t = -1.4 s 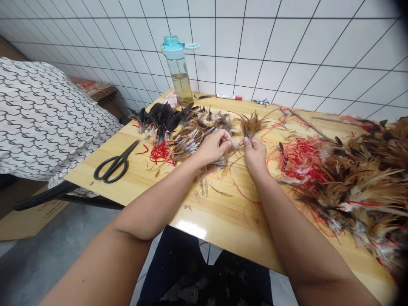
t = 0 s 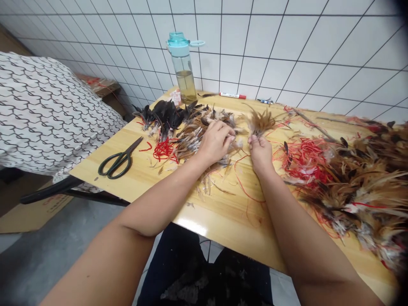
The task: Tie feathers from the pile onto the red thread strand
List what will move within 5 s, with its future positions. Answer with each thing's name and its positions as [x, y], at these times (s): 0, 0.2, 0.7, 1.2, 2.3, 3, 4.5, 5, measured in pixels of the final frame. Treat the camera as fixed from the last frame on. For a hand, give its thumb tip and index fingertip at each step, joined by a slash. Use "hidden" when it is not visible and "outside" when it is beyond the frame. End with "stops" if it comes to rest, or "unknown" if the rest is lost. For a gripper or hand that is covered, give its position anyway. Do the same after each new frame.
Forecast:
bunch of brown feathers: [260, 125] [265, 124] [263, 126] [258, 126] [234, 131] [257, 123] [246, 128] [243, 128]
left hand: [233, 137]/[234, 136] [240, 144]/[235, 145] [242, 144]/[238, 145] [231, 146]/[235, 145] [226, 138]/[233, 138] [222, 128]/[224, 124] [229, 141]/[227, 141] [240, 140]/[238, 145]
right hand: [251, 133]/[248, 143] [257, 132]/[252, 141] [256, 134]/[250, 142] [252, 136]/[246, 142] [235, 145]/[232, 150] [248, 132]/[249, 141] [240, 138]/[240, 147] [236, 137]/[240, 148]

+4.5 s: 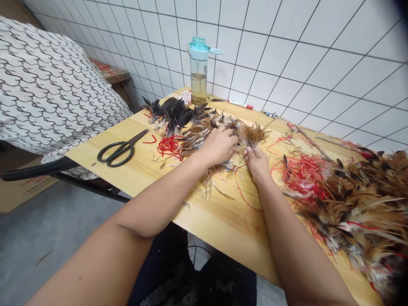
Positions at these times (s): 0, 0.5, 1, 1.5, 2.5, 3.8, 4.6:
bunch of brown feathers: [252, 137] [251, 136] [248, 137] [250, 140] [252, 139] [247, 138] [241, 137]
left hand: [235, 146]/[233, 146] [247, 148]/[244, 151] [243, 146]/[240, 152] [244, 150]/[242, 157] [251, 151]/[243, 156] [247, 147]/[242, 153] [244, 139]/[240, 129]
right hand: [246, 146]/[245, 154] [243, 143]/[244, 154] [240, 146]/[240, 155] [239, 149]/[240, 160] [242, 150]/[242, 163] [241, 150]/[240, 154] [242, 151]/[237, 155]

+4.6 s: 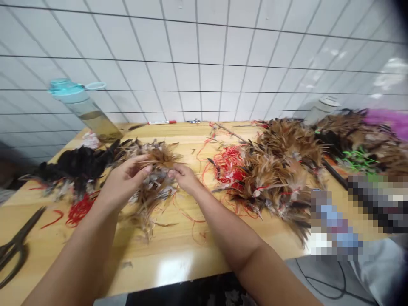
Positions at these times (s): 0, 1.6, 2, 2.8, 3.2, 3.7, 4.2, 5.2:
bunch of brown feathers: [164, 160] hidden hidden [166, 167] [164, 169] [163, 167] [161, 164] [153, 184]
short red thread: hidden [86, 170] [163, 166] hidden hidden [164, 174] hidden hidden
left hand: [155, 168]/[154, 158] [83, 172]/[80, 171] [158, 168]/[162, 166] [170, 178]/[172, 180] [165, 173]/[168, 176] [163, 173]/[162, 177] [165, 175]/[167, 180] [157, 182]/[158, 184]

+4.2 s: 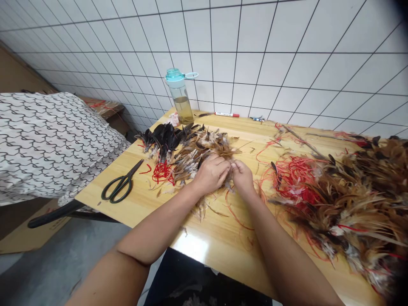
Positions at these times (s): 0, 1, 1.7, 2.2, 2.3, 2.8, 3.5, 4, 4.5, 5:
bunch of brown feathers: [225, 156] [214, 172] [230, 150] [229, 152] [229, 152] [228, 152] [228, 155] [229, 158] [229, 155] [231, 155]
left hand: [228, 168]/[227, 173] [220, 172]/[219, 174] [225, 163]/[226, 167] [224, 167]/[224, 171] [225, 168]/[224, 171] [226, 164]/[224, 166] [226, 161]/[222, 163] [227, 161]/[222, 164] [224, 158]/[222, 162] [225, 165]/[228, 160]
right hand: [232, 165]/[231, 171] [222, 175]/[223, 183] [226, 164]/[231, 168] [223, 166]/[228, 170] [222, 167]/[227, 169] [220, 167]/[225, 171] [221, 170]/[226, 174] [222, 170]/[219, 176] [224, 171]/[228, 176] [226, 172]/[233, 178]

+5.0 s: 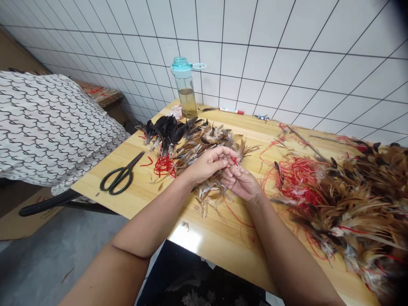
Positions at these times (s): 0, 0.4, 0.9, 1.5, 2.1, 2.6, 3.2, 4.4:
bunch of brown feathers: [239, 152] [238, 151] [237, 151] [238, 151] [234, 152] [236, 153] [238, 153] [224, 157]
short red thread: [236, 160] [235, 159] [233, 159] [234, 159] [230, 159] [233, 160] [233, 160] [228, 163]
left hand: [233, 162]/[235, 157] [235, 161]/[235, 156] [232, 159]/[229, 156] [232, 161]/[234, 157] [229, 161]/[228, 157] [235, 165]/[231, 159] [231, 161]/[230, 157] [226, 164]/[228, 164]
right hand: [233, 170]/[239, 176] [231, 168]/[236, 174] [230, 169]/[233, 175] [231, 167]/[235, 173] [228, 168]/[231, 174] [228, 169]/[231, 172] [229, 167]/[231, 171] [227, 163]/[229, 166]

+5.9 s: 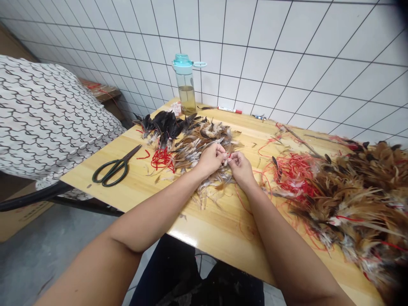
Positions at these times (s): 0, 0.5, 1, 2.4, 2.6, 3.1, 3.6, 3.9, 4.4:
left hand: [226, 156]/[225, 154] [227, 160]/[228, 159] [227, 164]/[226, 164] [228, 162]/[229, 160] [227, 164]/[228, 162] [225, 159]/[229, 157] stops

